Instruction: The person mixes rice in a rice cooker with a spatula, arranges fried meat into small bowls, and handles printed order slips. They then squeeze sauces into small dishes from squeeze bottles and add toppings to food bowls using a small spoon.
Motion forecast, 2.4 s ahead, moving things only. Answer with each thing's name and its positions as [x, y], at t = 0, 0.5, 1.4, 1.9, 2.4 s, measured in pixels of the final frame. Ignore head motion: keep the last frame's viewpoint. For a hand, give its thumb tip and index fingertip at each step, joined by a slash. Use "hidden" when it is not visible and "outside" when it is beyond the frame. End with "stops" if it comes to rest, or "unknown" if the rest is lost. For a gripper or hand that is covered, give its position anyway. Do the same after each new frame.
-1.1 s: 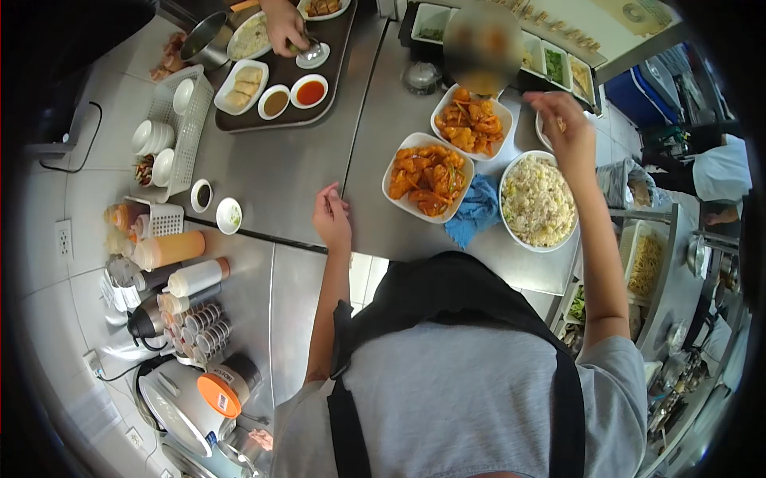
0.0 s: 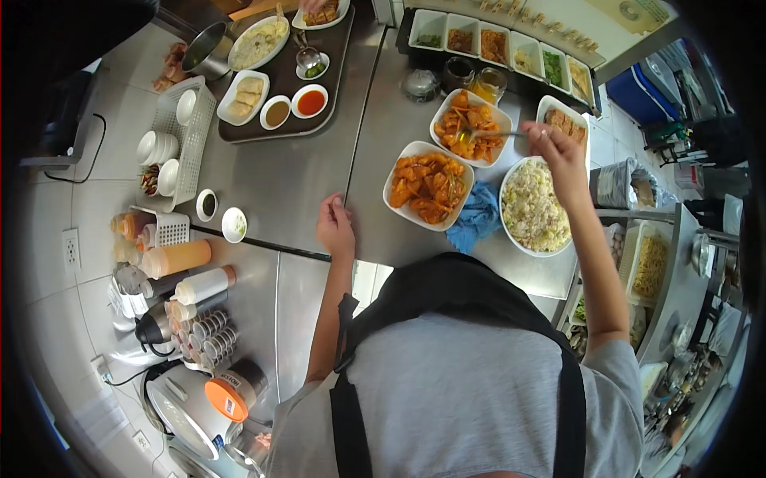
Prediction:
small metal spoon: [493, 134] [449, 197] [476, 111] [496, 82] [497, 87]
right hand: [532, 132]/[521, 130] [471, 205]/[463, 198] [499, 125]/[484, 113] [503, 92]/[502, 82] [509, 58]/[504, 50]

